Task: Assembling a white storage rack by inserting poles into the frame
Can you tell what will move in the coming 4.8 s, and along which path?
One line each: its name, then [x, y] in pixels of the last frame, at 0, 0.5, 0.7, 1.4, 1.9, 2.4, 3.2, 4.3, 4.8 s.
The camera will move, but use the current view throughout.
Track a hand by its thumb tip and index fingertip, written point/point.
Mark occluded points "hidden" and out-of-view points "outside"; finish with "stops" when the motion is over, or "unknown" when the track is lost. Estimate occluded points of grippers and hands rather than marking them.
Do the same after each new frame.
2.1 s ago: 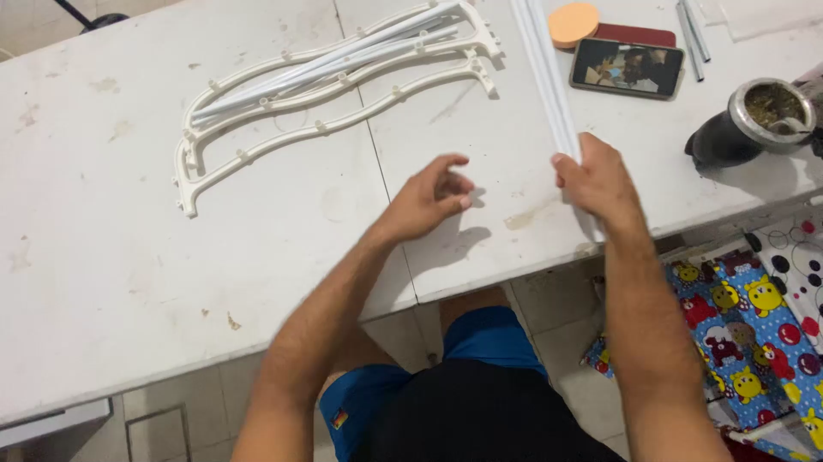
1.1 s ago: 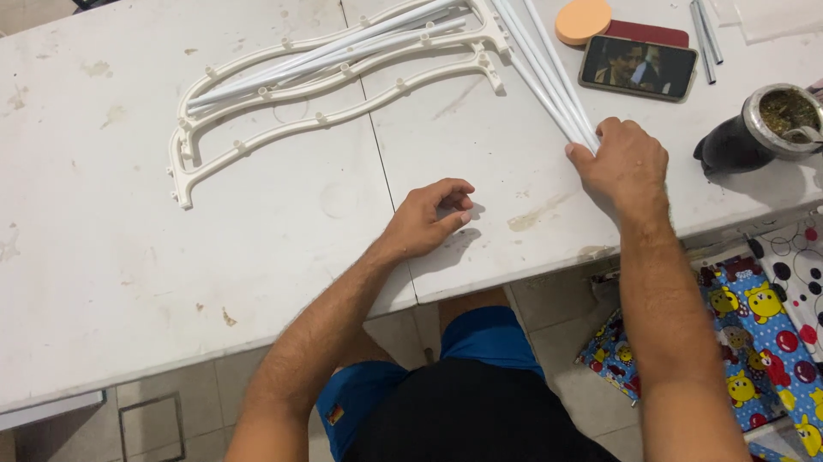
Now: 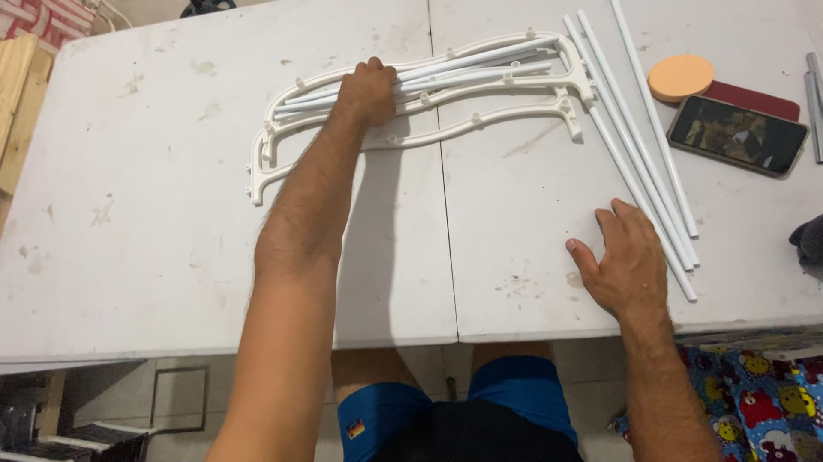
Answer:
bundle of white poles: [414, 80] [419, 81] [423, 79] [410, 76] [483, 180] [670, 144] [644, 139] hidden hidden
white pole: hidden hidden hidden [427, 81] [427, 81] [427, 81] [403, 83] [669, 151] [692, 139]
wavy white plastic rack frame: [417, 119] [417, 119] [417, 119] [417, 119] [417, 119] [417, 119] [417, 119] [417, 119] [406, 147]
left hand: [379, 99]/[390, 84] [384, 94]/[379, 75] [388, 100]/[386, 88] [384, 89]/[379, 97] [462, 161]/[468, 158] [435, 95]/[459, 71] [371, 96]/[368, 91] [441, 141]/[429, 135] [417, 163]/[412, 162]
right hand: [574, 244]/[601, 212] [574, 244]/[602, 211] [575, 243]/[604, 212] [574, 243]/[604, 213] [635, 253]/[609, 241] [660, 222]/[683, 220] [639, 196]/[672, 186] [689, 217]/[693, 210] [707, 241]/[722, 224]

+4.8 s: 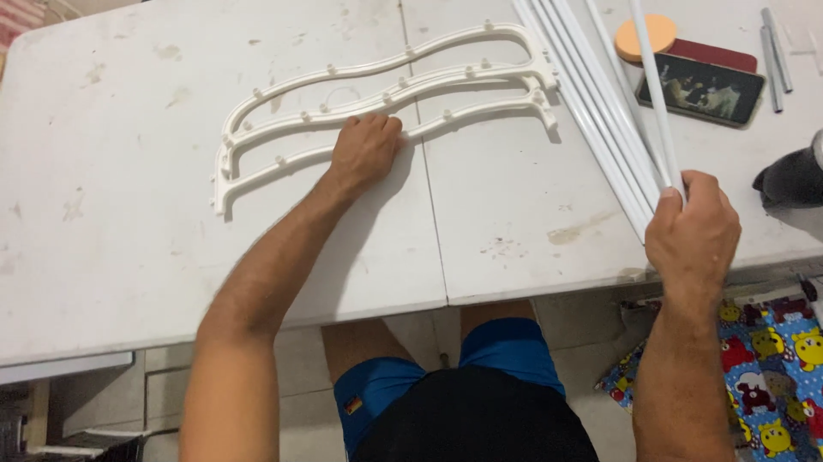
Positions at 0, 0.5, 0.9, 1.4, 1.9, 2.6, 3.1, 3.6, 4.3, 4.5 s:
white pole: [656, 96] [605, 147] [611, 140] [613, 135] [470, 151] [665, 164] [667, 116] [600, 88] [602, 62] [597, 62]
wavy white plastic rack frame: [383, 82] [354, 59] [335, 50] [363, 170] [379, 186] [368, 200] [379, 199] [368, 191] [370, 210] [372, 210]
wavy white plastic rack frame: [383, 124] [356, 85] [335, 76] stops
left hand: [395, 139]/[390, 139] [372, 92]/[360, 69] [339, 54]/[329, 58] [337, 180]/[335, 177] [323, 217]/[259, 150] [346, 205]/[332, 198] [399, 222]/[391, 183] [533, 238]/[529, 186] [555, 214]/[534, 172] [552, 214]/[534, 171]
right hand: [674, 193]/[687, 176] [643, 233]/[653, 215] [635, 226]/[639, 211] [611, 238]/[620, 227] [450, 293]/[456, 275] [613, 246]/[586, 242] [667, 123]/[624, 134] [613, 91]/[578, 113] [596, 73]/[574, 98] [624, 70]/[570, 107]

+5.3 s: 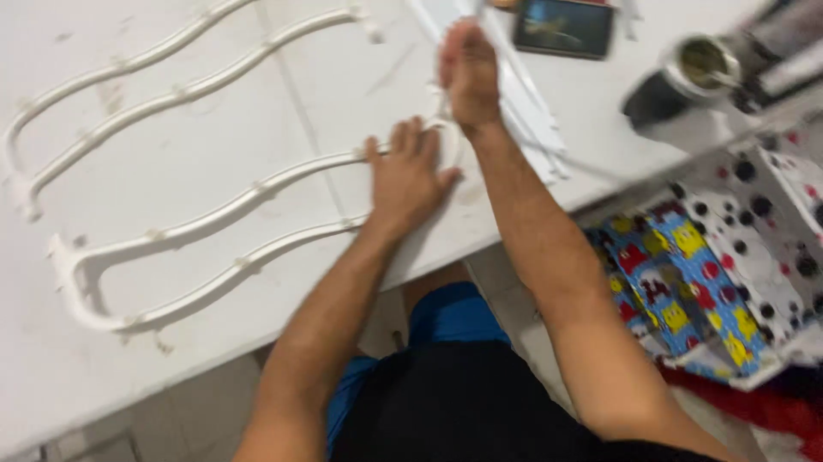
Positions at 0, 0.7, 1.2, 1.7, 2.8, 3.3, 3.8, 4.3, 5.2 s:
white pole: [460, 32] outside stops
white pole: hidden hidden hidden hidden hidden hidden hidden [576, 31] [562, 100]
black mate cup with metal straw: [682, 82] [683, 85] [617, 193] [551, 344] [684, 110] [683, 74] [643, 100] stops
left hand: [459, 173]/[434, 131] [451, 170]/[431, 132] [450, 173]/[430, 134] [453, 174]/[432, 134] [445, 174]/[429, 136] [448, 171]/[431, 137] [449, 175]/[432, 133] [441, 175]/[426, 159] [432, 170]/[426, 164]
right hand: [459, 35]/[456, 56] [653, 114]/[709, 59] [599, 186]/[641, 146] [577, 229]/[584, 184] [632, 143]/[732, 114] [647, 99]/[703, 68] [554, 88]/[558, 78] [598, 96]/[593, 89] [474, 127]/[450, 149]

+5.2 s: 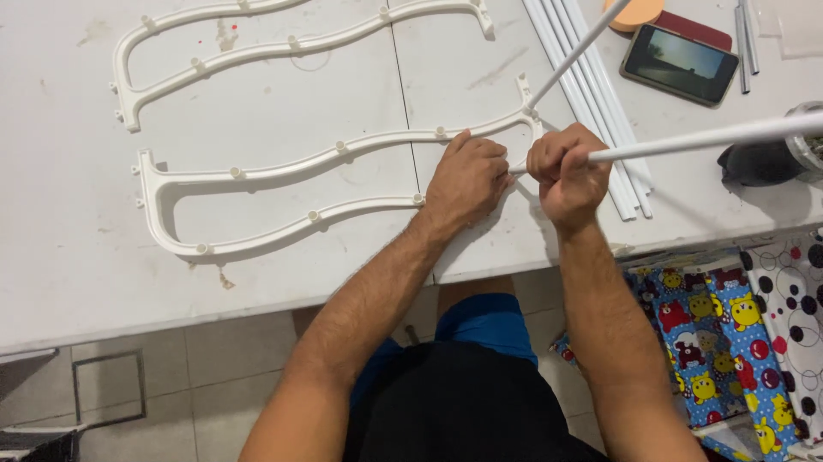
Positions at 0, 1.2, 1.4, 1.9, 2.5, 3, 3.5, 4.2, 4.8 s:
white pole: [682, 142] [643, 55] [631, 50] stops
white pole: hidden hidden hidden [592, 82] [711, 230] [514, 29] [508, 36] [477, 6] [498, 3]
left hand: [511, 180]/[506, 172] [518, 179]/[503, 171] [519, 179]/[506, 170] [522, 182]/[516, 162] [421, 207]/[413, 200] [441, 135]/[447, 125] [452, 135]/[444, 125] stops
right hand: [589, 148]/[549, 164] [636, 78]/[586, 101] [656, 132]/[612, 111] [622, 157]/[626, 154] [774, 236]/[739, 236] [507, 53]/[481, 77] [500, 53]/[479, 74] outside/[468, 32] outside/[486, 10]

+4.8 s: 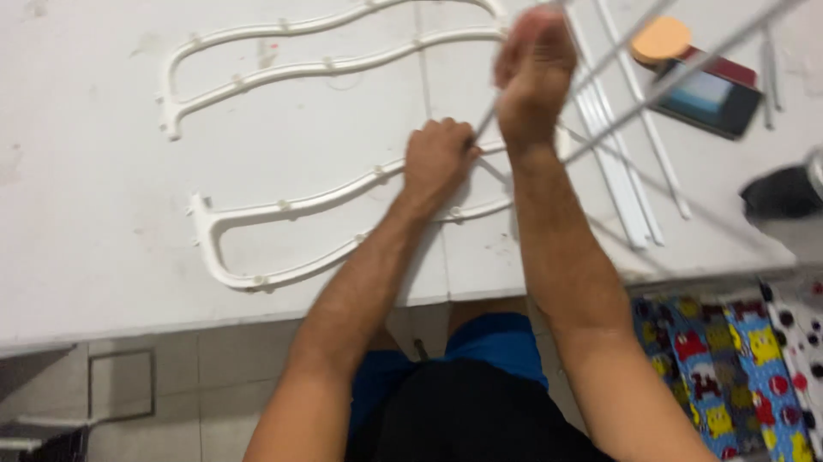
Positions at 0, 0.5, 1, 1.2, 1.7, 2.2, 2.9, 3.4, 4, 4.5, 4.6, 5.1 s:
right hand: [542, 18]/[520, 43] [704, 136]/[732, 102] [706, 123]/[707, 93] [693, 127]/[712, 98] [686, 129]/[694, 104] [677, 113]/[673, 92] [695, 142]/[699, 140] [691, 142]/[698, 141] [694, 141]/[702, 136] [694, 140]/[705, 123] [695, 140]/[711, 114] [686, 131]/[721, 91]

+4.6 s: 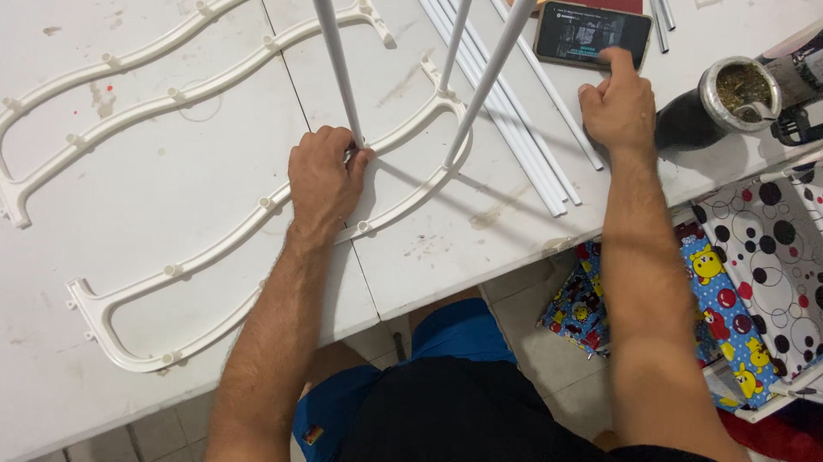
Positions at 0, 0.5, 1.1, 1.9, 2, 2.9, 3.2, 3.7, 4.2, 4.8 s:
right hand: [590, 88]/[601, 56] [579, 81]/[604, 31] [577, 75]/[602, 32] [580, 82]/[602, 85] [579, 81]/[602, 84] [573, 86]/[585, 88] [573, 88]/[581, 93] [586, 82]/[627, 55] [581, 58]/[656, 13] [574, 55]/[625, 18]

